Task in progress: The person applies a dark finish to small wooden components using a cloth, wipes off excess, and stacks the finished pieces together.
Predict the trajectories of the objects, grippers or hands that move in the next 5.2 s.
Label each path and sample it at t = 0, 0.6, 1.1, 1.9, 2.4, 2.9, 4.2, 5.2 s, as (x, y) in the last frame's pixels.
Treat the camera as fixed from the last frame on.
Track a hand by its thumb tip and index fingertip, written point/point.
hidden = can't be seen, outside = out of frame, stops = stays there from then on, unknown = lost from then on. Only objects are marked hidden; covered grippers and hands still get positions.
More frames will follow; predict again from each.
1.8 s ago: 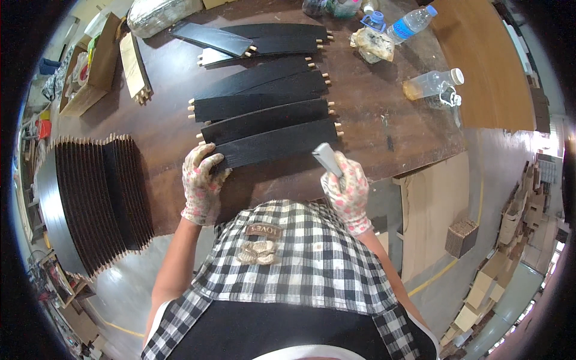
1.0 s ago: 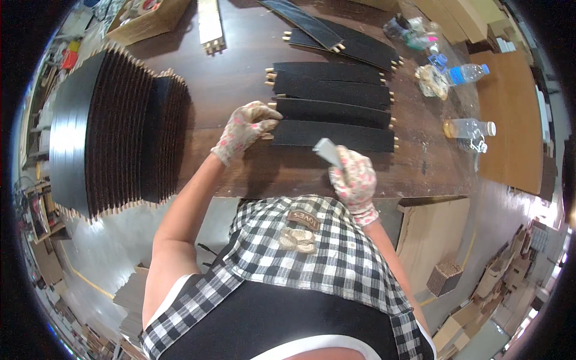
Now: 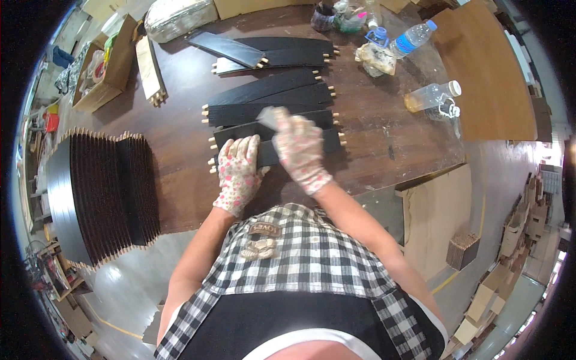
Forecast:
grey metal scraper tool: (269, 118) (381, 120) (273, 146) (299, 160) (309, 156) (330, 108) (342, 116) (284, 124)
black wooden slat with dowels: (127, 189) (127, 189) (127, 189) (127, 189) (127, 189) (127, 189) (129, 192) (276, 152)
small white cloth: hidden (366, 141) (295, 154) hidden hidden (326, 133) (338, 142) hidden
left hand: (263, 167)/(257, 137) (246, 163)/(263, 144) (266, 188)/(275, 176) (222, 157)/(227, 148) (217, 160)/(219, 153) (278, 170)/(281, 139) (136, 188)/(119, 182) (251, 173)/(247, 155)
right hand: (284, 132)/(288, 108) (374, 135)/(382, 121) (288, 151)/(278, 137) (314, 164)/(309, 154) (325, 163)/(320, 153) (334, 121)/(346, 101) (348, 127)/(357, 108) (301, 136)/(310, 117)

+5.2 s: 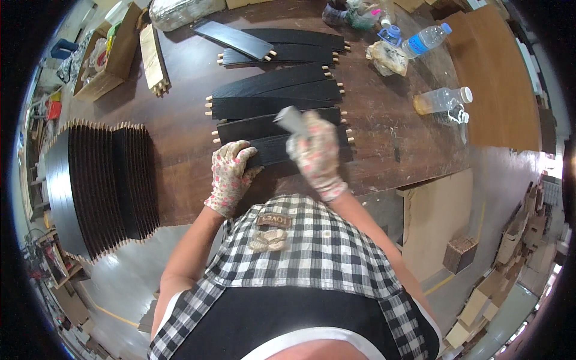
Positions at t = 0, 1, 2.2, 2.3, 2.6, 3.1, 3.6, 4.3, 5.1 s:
grey metal scraper tool: (292, 121) (342, 154) (261, 118) (248, 126) (385, 121) (399, 121) (398, 130) (261, 142) (350, 147)
black wooden slat with dowels: (283, 149) (282, 150) (286, 151) (288, 150) (294, 147) (292, 146) (286, 141) (277, 151) (292, 149)
small white cloth: hidden hidden hidden hidden (374, 139) (385, 137) (380, 150) (367, 160) (350, 172)
left hand: (255, 170)/(252, 151) (231, 152)/(234, 148) (241, 161)/(241, 148) (241, 161)/(241, 148) (238, 162)/(238, 151) (237, 157)/(236, 141) (258, 153)/(277, 133) (282, 185)/(290, 171) (278, 167)/(281, 144)
right hand: (308, 134)/(318, 114) (352, 166)/(351, 152) (286, 131)/(292, 109) (260, 138)/(262, 115) (378, 131)/(396, 117) (394, 134)/(407, 122) (396, 145)/(407, 131) (279, 146)/(271, 136) (354, 161)/(359, 148)

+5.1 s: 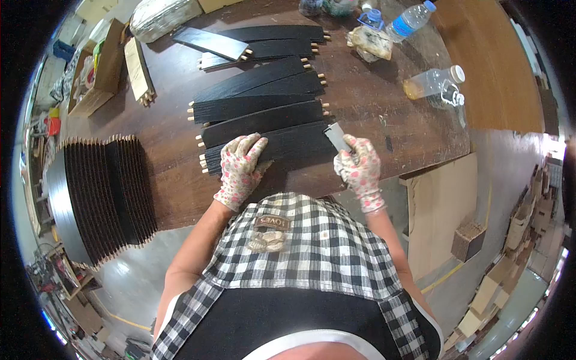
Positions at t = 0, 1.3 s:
grey metal scraper tool: (337, 139) (298, 152)
left hand: (265, 164)/(265, 141) (228, 148)/(229, 142)
right hand: (342, 153)/(346, 139) (316, 157)/(310, 152)

